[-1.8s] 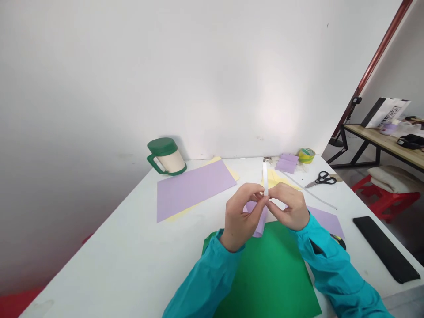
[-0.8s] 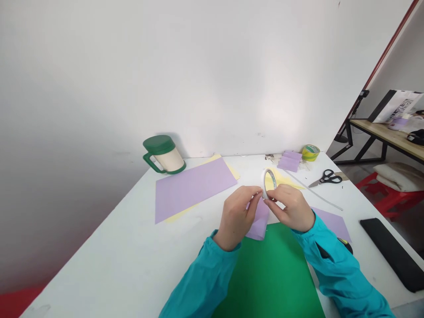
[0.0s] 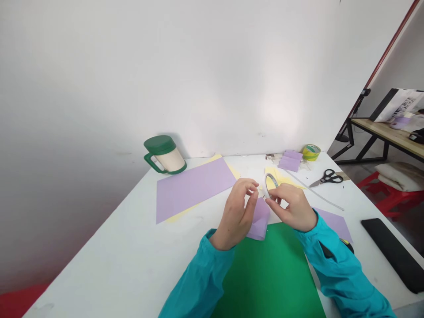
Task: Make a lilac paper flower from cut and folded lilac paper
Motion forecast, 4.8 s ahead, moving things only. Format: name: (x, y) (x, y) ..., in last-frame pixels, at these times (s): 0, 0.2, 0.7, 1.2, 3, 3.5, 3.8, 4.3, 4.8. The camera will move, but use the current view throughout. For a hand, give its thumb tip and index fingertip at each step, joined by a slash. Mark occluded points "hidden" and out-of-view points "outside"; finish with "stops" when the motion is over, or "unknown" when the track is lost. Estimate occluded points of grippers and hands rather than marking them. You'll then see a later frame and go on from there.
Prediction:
thin white tape roll: (272, 187) (272, 189) (273, 211) (276, 216) (264, 204) (266, 204) (261, 201) stops
black-handled scissors: (326, 178) (326, 178) (326, 178) (326, 178) (327, 182) (319, 179) (321, 180) (327, 187) (308, 257)
left hand: (255, 192)/(260, 194) (261, 196)/(265, 194) (259, 193)/(261, 197) (261, 196)/(260, 200) (257, 190)/(253, 195) stops
right hand: (267, 200)/(269, 203) (267, 200)/(269, 204) (266, 202)/(265, 191) (264, 205)/(266, 204) (330, 182)/(331, 177) (326, 181)/(328, 178) (318, 179)/(319, 175) (331, 185)/(333, 183) (335, 285)/(303, 272)

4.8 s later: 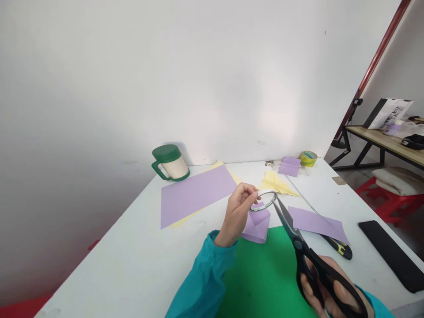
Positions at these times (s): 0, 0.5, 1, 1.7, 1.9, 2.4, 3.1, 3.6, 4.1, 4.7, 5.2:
thin white tape roll: (263, 201) (269, 204) (272, 206) (273, 208) (273, 208) (272, 208) (270, 207) (268, 208) (260, 204) (258, 203) (262, 206)
black-handled scissors: (306, 254) (291, 248) (288, 243) (289, 244) (288, 244) (291, 244) (290, 237) (295, 237) (313, 193) (317, 191) (314, 195)
left hand: (258, 192)/(254, 197) (263, 195)/(260, 200) (267, 198)/(264, 203) (268, 198)/(265, 204) (268, 198)/(265, 204) (268, 198)/(265, 204) (265, 198)/(261, 204) (262, 199)/(260, 205) (254, 194)/(251, 200) (251, 194)/(248, 199) (255, 196)/(252, 201)
right hand: (330, 277)/(302, 269) (307, 262)/(286, 274) (296, 260)/(279, 277) (296, 259)/(283, 278) (293, 259)/(285, 280) (300, 257)/(284, 275) (301, 245)/(287, 271) (308, 239)/(298, 277) (316, 204)/(322, 205) (321, 198)/(325, 195) (319, 201)/(320, 198)

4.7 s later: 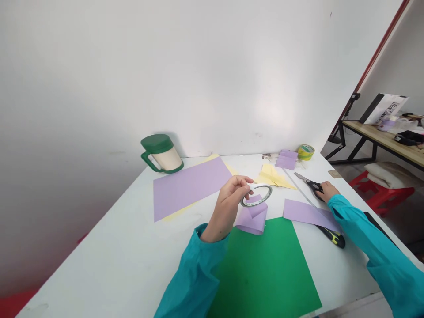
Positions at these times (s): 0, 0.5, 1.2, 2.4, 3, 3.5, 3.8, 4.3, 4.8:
thin white tape roll: (256, 195) (260, 199) (276, 205) (280, 193) stops
folded lilac paper petal: (253, 217) (253, 217) (253, 217) (253, 217) (253, 217) (255, 213) (251, 214) (259, 202) (263, 182)
small white tape piece: hidden hidden hidden (271, 192) (270, 195) (261, 199) (253, 206) (265, 198) (266, 199)
left hand: (249, 186)/(246, 192) (253, 189)/(250, 194) (261, 192)/(259, 197) (269, 195)/(267, 199) (265, 194)/(265, 200) (253, 225)/(250, 237) (256, 223)/(256, 230) (263, 210)/(262, 216) (268, 200)/(268, 200)
right hand: (316, 191)/(320, 188) (314, 193)/(315, 191) (289, 204)/(283, 206) (272, 197)/(273, 199) (269, 197)/(273, 201) (262, 204)/(264, 208) (256, 218)/(255, 209) (265, 203)/(265, 196) (267, 199)/(269, 203)

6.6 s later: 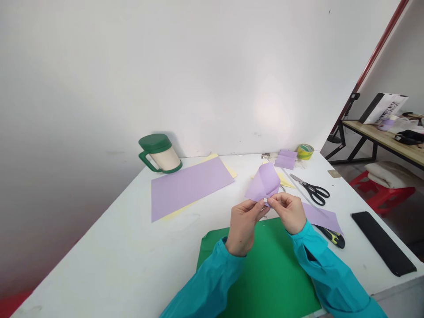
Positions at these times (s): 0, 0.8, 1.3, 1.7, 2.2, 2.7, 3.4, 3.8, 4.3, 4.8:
folded lilac paper petal: (264, 184) (264, 185) (263, 184) (263, 185) (264, 186) (263, 188) (250, 204) (254, 202) stops
lilac paper strip: (318, 216) (318, 216) (318, 216) (318, 216) (318, 216) (318, 216) (291, 238) (278, 248) (266, 255) (263, 247)
small white tape piece: (266, 201) (265, 200) (265, 200) (265, 201) (265, 202) (266, 205) (252, 211) (255, 210) stops
left hand: (269, 200)/(268, 201) (268, 200)/(269, 204) (268, 200)/(269, 205) (268, 201)/(267, 204) (266, 200)/(267, 199) (267, 201)/(265, 199) (251, 211)/(250, 213) (257, 211)/(255, 212) (252, 280)/(260, 276) (235, 251)/(234, 263)
right hand: (266, 199)/(268, 204) (267, 199)/(268, 204) (267, 198)/(267, 203) (266, 200)/(267, 206) (269, 200)/(277, 201) (268, 201)/(274, 202) unknown

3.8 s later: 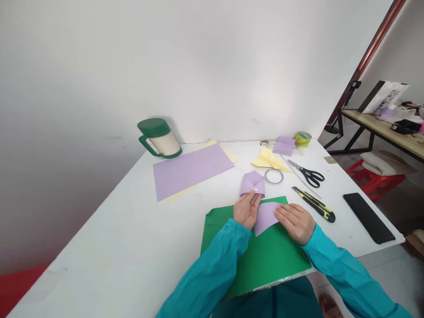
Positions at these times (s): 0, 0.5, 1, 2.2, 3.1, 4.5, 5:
lilac paper strip: (274, 215) (264, 224) (262, 219) stops
left hand: (255, 191)/(254, 191) (251, 246)/(258, 244) (236, 224)/(234, 234) (235, 221)/(233, 229) (276, 242)/(268, 220) (280, 242)/(270, 221) (280, 241)/(269, 221)
right hand: (281, 219)/(270, 215) (271, 234)/(264, 234) (280, 212)/(286, 214) (282, 206)/(286, 208) (283, 205)/(288, 202) (283, 207)/(292, 206) (274, 221)/(268, 216)

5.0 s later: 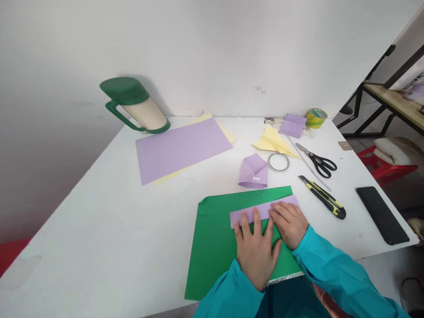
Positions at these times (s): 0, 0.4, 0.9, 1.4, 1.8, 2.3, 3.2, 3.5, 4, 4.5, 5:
lilac paper strip: (264, 211) (264, 210) (264, 210) (269, 214) (269, 215) (268, 217) (264, 215) (266, 218) (267, 221) (267, 222) (265, 215)
left hand: (282, 238)/(272, 214) (274, 243)/(266, 215) (242, 246)/(239, 220) (269, 231)/(270, 225) (271, 229)/(270, 224) (266, 229)/(265, 225) (236, 217)/(233, 223) (242, 226)/(239, 213) (243, 227)/(244, 222) (234, 222)/(237, 222) (232, 228)/(239, 231)
right hand: (277, 215)/(271, 208) (273, 231)/(267, 213) (299, 220)/(291, 211) (279, 226)/(273, 219) (274, 226)/(269, 221) (284, 222)/(279, 221) (293, 211)/(290, 211) (289, 217)/(289, 206) (288, 225)/(287, 211) (294, 221)/(295, 220) (297, 223)/(293, 224)

